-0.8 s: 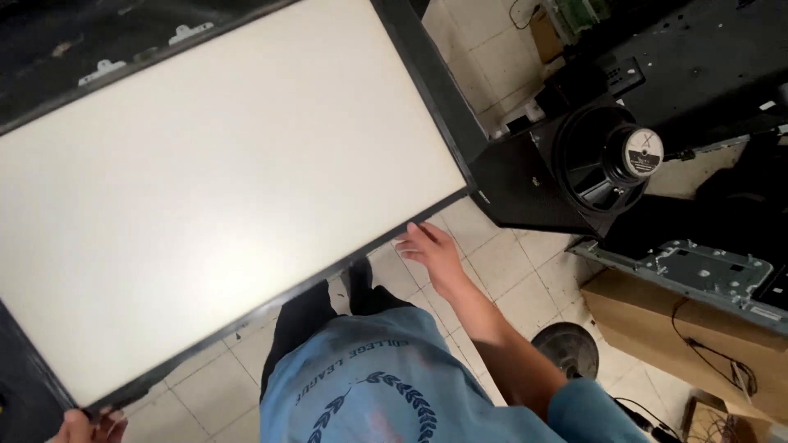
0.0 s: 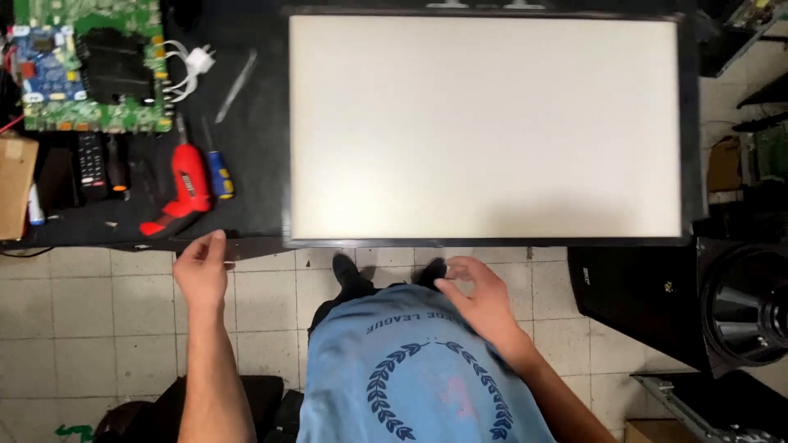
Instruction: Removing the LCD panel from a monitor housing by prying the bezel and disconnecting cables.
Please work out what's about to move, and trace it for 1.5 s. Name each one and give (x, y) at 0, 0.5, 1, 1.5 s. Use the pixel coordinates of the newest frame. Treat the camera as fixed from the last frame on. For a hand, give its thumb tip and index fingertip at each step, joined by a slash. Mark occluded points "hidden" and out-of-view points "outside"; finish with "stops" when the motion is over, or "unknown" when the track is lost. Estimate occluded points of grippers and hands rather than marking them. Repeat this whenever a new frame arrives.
white LCD panel with black frame: (486, 127) (443, 116) (425, 113) (423, 129)
left hand: (218, 234)/(218, 236) (176, 206)/(168, 199) (236, 142)/(225, 132) (209, 227)/(209, 227)
right hand: (438, 280)/(447, 264) (295, 252)/(316, 234) stops

